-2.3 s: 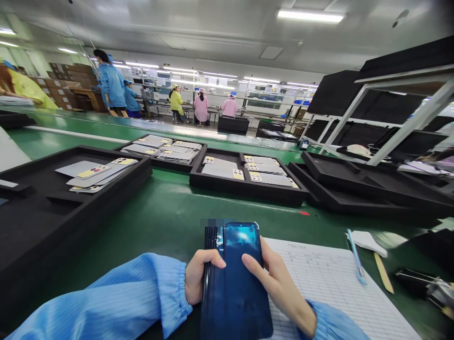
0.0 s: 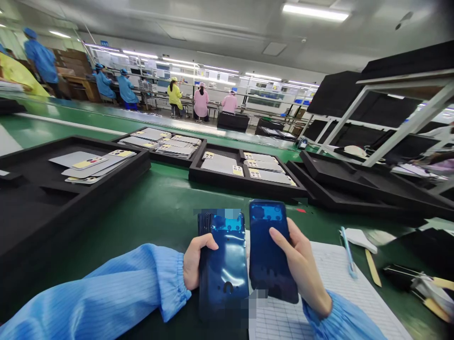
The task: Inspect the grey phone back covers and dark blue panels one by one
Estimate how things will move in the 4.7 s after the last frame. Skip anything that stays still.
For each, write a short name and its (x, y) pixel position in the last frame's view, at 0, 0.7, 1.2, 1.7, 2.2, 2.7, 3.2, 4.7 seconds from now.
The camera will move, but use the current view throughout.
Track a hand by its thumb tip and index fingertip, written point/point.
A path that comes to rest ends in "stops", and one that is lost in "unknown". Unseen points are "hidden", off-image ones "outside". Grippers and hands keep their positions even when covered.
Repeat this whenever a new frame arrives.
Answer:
stack of dark blue phone back panels: (238, 264) (235, 272) (237, 275) (237, 275) (236, 266) (236, 271) stops
left hand: (218, 246)/(232, 245) (218, 252)/(229, 255) (231, 259)/(241, 254) (222, 254)/(233, 256) (221, 248)/(242, 249) (222, 254)/(235, 255) (225, 259)/(241, 250) (228, 258)/(240, 250)
right hand: (271, 228)/(267, 216) (260, 239)/(248, 228) (240, 249)/(236, 242) (245, 246)/(241, 243) (268, 233)/(266, 212) (254, 243)/(247, 231) (250, 249)/(246, 232) (248, 248)/(245, 233)

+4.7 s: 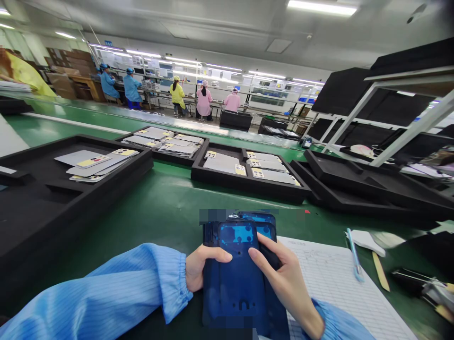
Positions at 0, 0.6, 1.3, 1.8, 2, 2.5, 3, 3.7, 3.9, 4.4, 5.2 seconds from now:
stack of dark blue phone back panels: (239, 274) (239, 274) (243, 275) (243, 268) (242, 268) (242, 271) (243, 271) (242, 266) (241, 268) (243, 273) (247, 261)
left hand: (230, 258)/(242, 250) (232, 259)/(242, 249) (235, 256)/(243, 248) (224, 252)/(241, 253) (227, 252)/(250, 250) (230, 255)/(241, 251) (225, 253)/(237, 254) (224, 247)/(241, 249) (225, 249)/(237, 249) (236, 251)/(242, 241) (225, 248)/(239, 248)
right hand: (251, 249)/(248, 233) (251, 249)/(247, 233) (247, 251)/(244, 236) (279, 233)/(280, 213) (281, 230)/(291, 205) (262, 241)/(253, 226) (250, 247)/(247, 234) (268, 237)/(260, 222) (259, 242)/(251, 229) (243, 256)/(242, 238) (276, 230)/(283, 209)

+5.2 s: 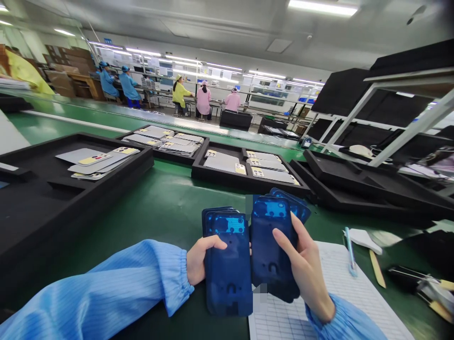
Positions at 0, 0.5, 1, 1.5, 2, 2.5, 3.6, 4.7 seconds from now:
stack of dark blue phone back panels: (247, 257) (243, 260) (241, 265) (241, 264) (247, 254) (245, 257) (254, 254) (244, 265)
left hand: (225, 245)/(239, 245) (230, 248)/(237, 241) (237, 249)/(242, 237) (226, 251)/(236, 241) (224, 244)/(245, 241) (234, 248)/(241, 235) (230, 241)/(242, 238) (240, 250)/(242, 234)
right hand: (275, 227)/(282, 206) (263, 237)/(259, 216) (250, 246)/(247, 228) (248, 247)/(248, 227) (275, 227)/(283, 205) (264, 234)/(264, 211) (274, 228)/(279, 210) (245, 252)/(246, 229)

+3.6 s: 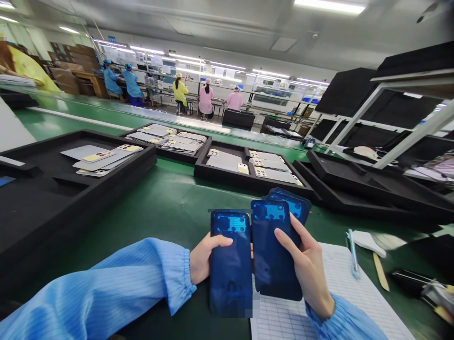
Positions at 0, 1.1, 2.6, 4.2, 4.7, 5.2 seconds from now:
stack of dark blue phone back panels: (257, 253) (247, 264) (249, 266) (244, 235) (235, 227) (241, 221)
left hand: (233, 240)/(245, 238) (243, 249)/(246, 234) (244, 245)/(247, 260) unknown
right hand: (277, 228)/(282, 210) (248, 251)/(249, 229) (256, 245)/(261, 219) (249, 235)/(246, 197) (259, 246)/(253, 218) (260, 229)/(263, 216)

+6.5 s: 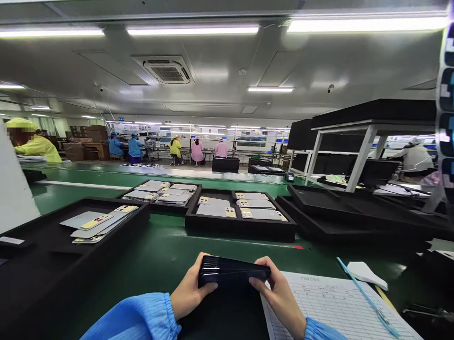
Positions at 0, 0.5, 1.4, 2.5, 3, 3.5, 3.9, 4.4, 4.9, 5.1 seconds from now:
stack of dark blue phone back panels: (233, 273) (231, 274) (231, 269) (243, 292) (233, 293) (227, 293) stops
right hand: (252, 276)/(255, 274) (251, 278)/(259, 283) (250, 276)/(256, 281) unknown

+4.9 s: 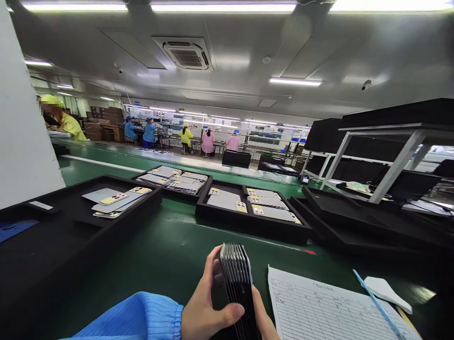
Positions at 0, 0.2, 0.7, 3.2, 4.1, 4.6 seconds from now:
stack of dark blue phone back panels: (238, 289) (237, 289) (237, 289) (229, 306) (241, 273) (249, 247)
left hand: (240, 309)/(226, 247) (241, 309)/(225, 248) (239, 304)/(225, 247) (216, 245)/(237, 260) (223, 283)/(219, 254) (230, 256)/(222, 240)
right hand: (234, 313)/(229, 277) (233, 314)/(229, 278) (242, 337)/(230, 274) (258, 304)/(253, 270) (257, 281)/(258, 271) (270, 251)/(274, 246)

